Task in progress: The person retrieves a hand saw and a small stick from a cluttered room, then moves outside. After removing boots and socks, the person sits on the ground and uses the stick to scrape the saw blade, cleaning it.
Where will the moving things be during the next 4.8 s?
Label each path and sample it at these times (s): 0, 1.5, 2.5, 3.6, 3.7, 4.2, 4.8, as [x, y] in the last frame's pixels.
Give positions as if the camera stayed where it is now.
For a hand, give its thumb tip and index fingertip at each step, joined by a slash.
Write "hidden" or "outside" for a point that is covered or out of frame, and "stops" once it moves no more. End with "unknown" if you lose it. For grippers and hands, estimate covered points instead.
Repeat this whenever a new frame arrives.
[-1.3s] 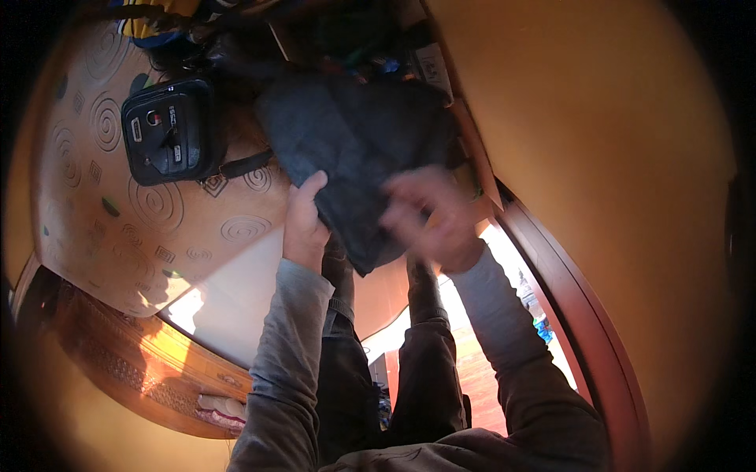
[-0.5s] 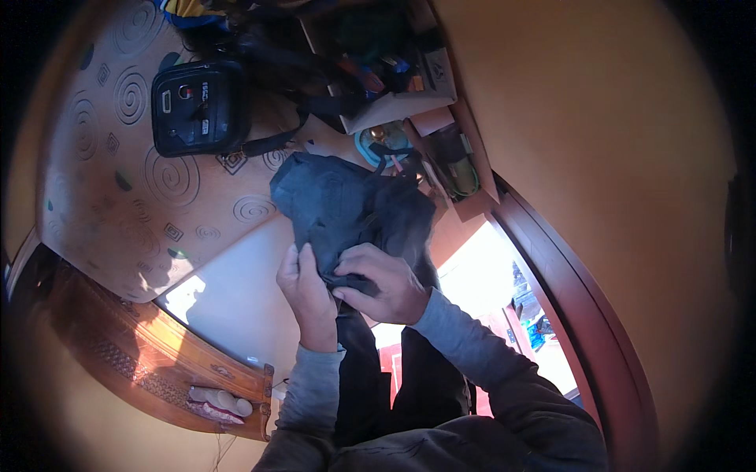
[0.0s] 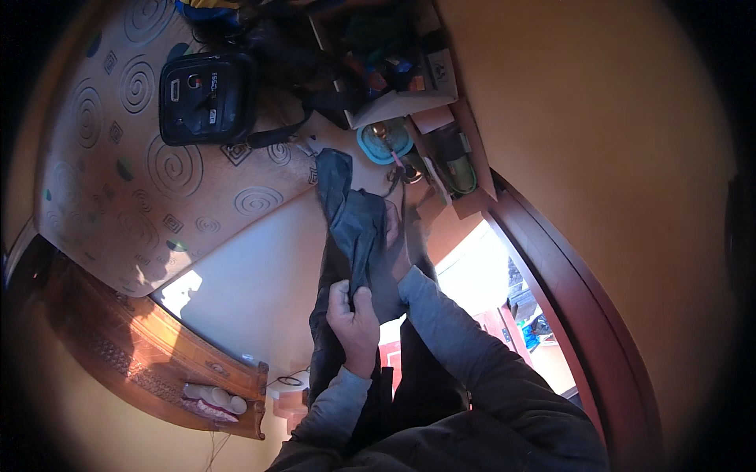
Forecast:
black cloth bag: [360, 230] [412, 273] [374, 122] [396, 51] [397, 48] [390, 30] [390, 30]
wooden-handled file: hidden hidden [538, 266] [514, 152] [512, 155] [479, 114] [381, 64]
red and black file package: hidden hidden [507, 236] [469, 130] [469, 148] [471, 105] [437, 86]
left hand: [357, 288]/[361, 288] [325, 235]/[321, 229] [239, 69]/[243, 60] [367, 78]/[362, 80] [363, 63]/[357, 65] [465, 120]/[489, 71] [376, 83]/[379, 54]
right hand: [360, 230]/[359, 208] [395, 285]/[399, 257] [524, 259]/[538, 246] [493, 141]/[502, 122] [492, 148]/[506, 124] [463, 129]/[486, 84] [455, 175]/[454, 147]

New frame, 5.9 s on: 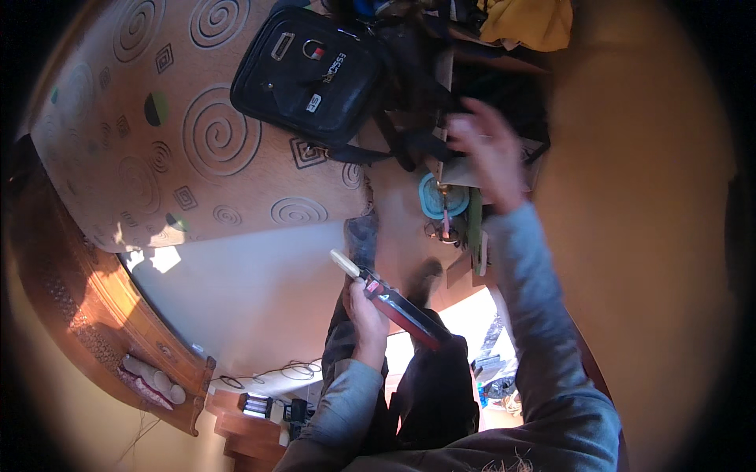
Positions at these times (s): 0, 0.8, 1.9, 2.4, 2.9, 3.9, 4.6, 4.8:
small black zippered shoulder bag: [307, 78] [535, 127] outside hidden hidden hidden hidden hidden
wooden-handled file: [373, 284] [376, 294] outside [496, 459] [542, 434] [578, 376] hidden hidden
red and black file package: [404, 314] [401, 322] outside outside [559, 429] [576, 376] [579, 380] [579, 389]
left hand: [357, 279]/[365, 276] [361, 283]/[369, 281] outside/[446, 468] outside [551, 434]/[546, 429] [581, 377]/[583, 373] [582, 387]/[587, 383] [581, 397]/[583, 396]
right hand: [454, 124]/[469, 102] [563, 151]/[573, 138] outside outside [491, 460]/[490, 451] [498, 420]/[492, 416] [489, 411]/[487, 408] [473, 403]/[470, 401]

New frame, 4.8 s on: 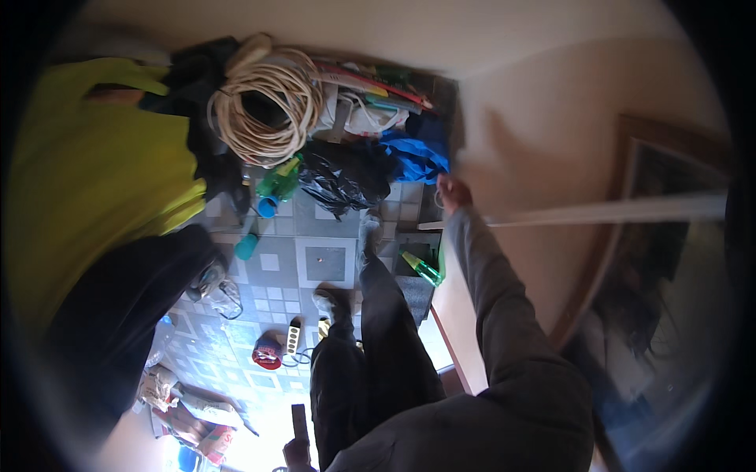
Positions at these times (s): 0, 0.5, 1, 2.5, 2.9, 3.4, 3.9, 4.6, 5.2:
wooden-handled file: hidden hidden hidden [274, 110] [310, 237] outside outside outside outside
red and black file package: [300, 425] hidden hidden [236, 84] [283, 184] outside outside outside outside
hand saw with orange and black handle: [396, 92] [401, 90] [392, 77] hidden hidden hidden outside outside outside
black and red cardboard saw sleeve: [372, 81] [372, 81] [372, 81] [333, 72] [365, 82] [365, 82] [365, 82] hidden hidden
right hand: [432, 181]/[435, 182] [429, 105]/[435, 98] [443, 84]/[451, 85] unknown

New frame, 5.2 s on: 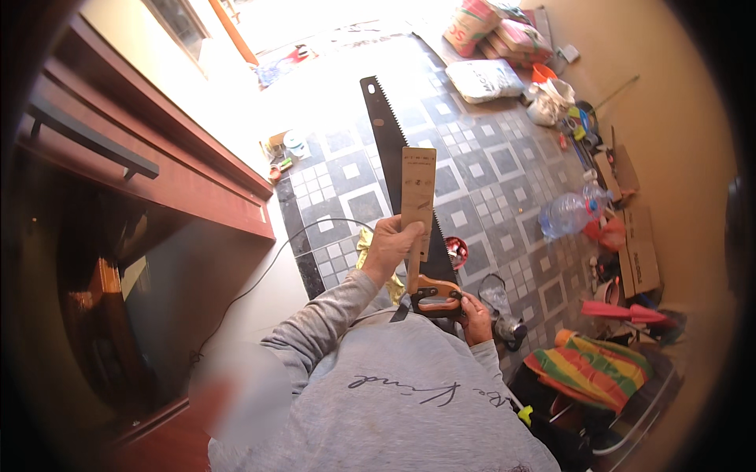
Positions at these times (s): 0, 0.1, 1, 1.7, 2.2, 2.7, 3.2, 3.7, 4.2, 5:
wooden-handled file: [415, 242] [398, 222] [351, 64] [347, 15] outside outside outside outside outside outside
red and black file package: [417, 198] [399, 178] [340, 45] [336, 7] outside outside outside outside outside outside
hand saw with orange and black handle: [399, 195] [381, 178] [356, 50] [341, 3] outside outside outside outside outside outside
left hand: [420, 225]/[427, 226] [402, 205]/[410, 206] [344, 55]/[350, 56] [344, 11]/[347, 13] outside outside outside outside outside outside
right hand: [465, 300]/[456, 293] [452, 282]/[445, 277] [399, 81]/[395, 85] [357, 13]/[360, 10] outside outside outside outside outside outside

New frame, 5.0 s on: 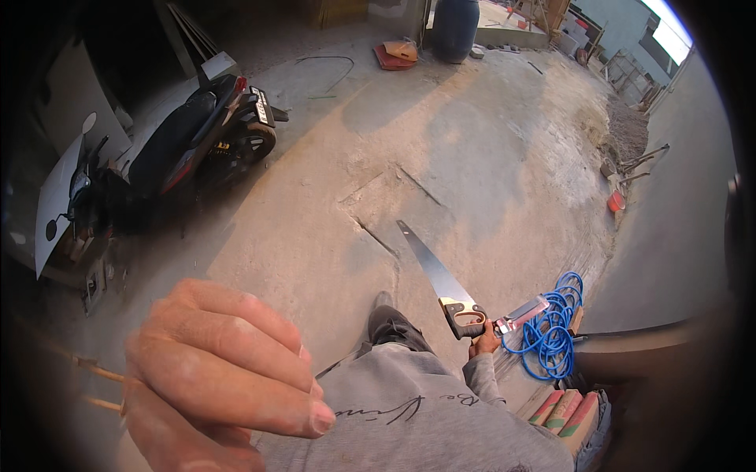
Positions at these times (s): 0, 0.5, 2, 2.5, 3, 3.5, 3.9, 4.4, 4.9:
wooden-handled file: [510, 321] [469, 170] [359, 26] [318, 19] [279, 26] [248, 34] [238, 45] [237, 62] [225, 59]
red and black file package: [521, 314] [481, 172] [368, 31] [328, 22] [287, 29] [256, 36] [247, 47] [244, 65] [228, 62]
hand saw with orange and black handle: [443, 281] [391, 145] [317, 35] [282, 32] [253, 35] [228, 40] [222, 47] [223, 60] [223, 60]
left hand: outside/[261, 457] outside [245, 19]/[243, 19] [213, 29]/[212, 30] [205, 45]/[204, 48] [204, 66]/[204, 72] [172, 77]/[172, 81] [194, 79]/[194, 82] [221, 57]/[223, 60]
right hand: [484, 317]/[485, 318] [449, 173]/[450, 176] [351, 31]/[351, 33] [310, 25]/[310, 27] [271, 30]/[272, 31] [241, 38]/[243, 38] [232, 48]/[234, 49] [232, 64]/[234, 65] [221, 59]/[222, 61]

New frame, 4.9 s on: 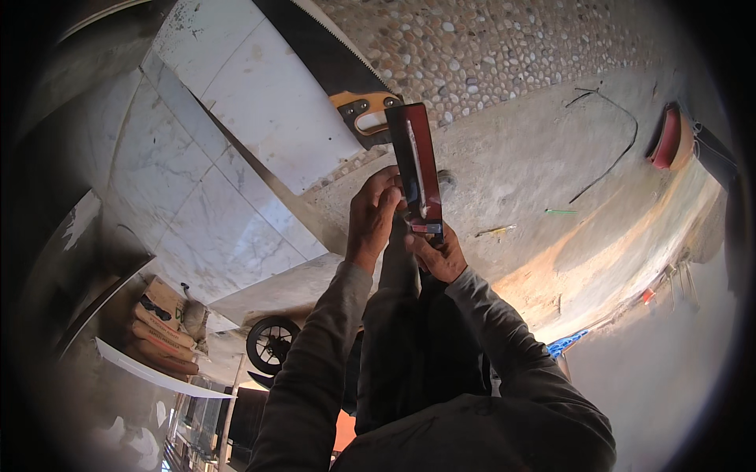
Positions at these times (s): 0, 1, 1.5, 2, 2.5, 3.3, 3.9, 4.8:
wooden-handled file: [423, 206] [457, 225] [474, 230] [498, 238] [506, 261] [483, 276] [492, 280] [406, 272]
red and black file package: [416, 169] [303, 104] [196, 90] [214, 77] stops
left hand: [391, 185]/[394, 174] [282, 95]/[283, 94] [179, 119]/[179, 122] [349, 260]/[338, 253] [322, 182]/[299, 168] [335, 155]/[297, 130] [322, 154]/[287, 129] [424, 269]/[417, 275]
right hand: [411, 236]/[412, 223] [452, 258]/[451, 255] [466, 263]/[466, 260] [487, 264]/[485, 266] [489, 280]/[488, 283] [465, 293]/[462, 296] [478, 303]/[473, 300] [477, 335]/[478, 325]

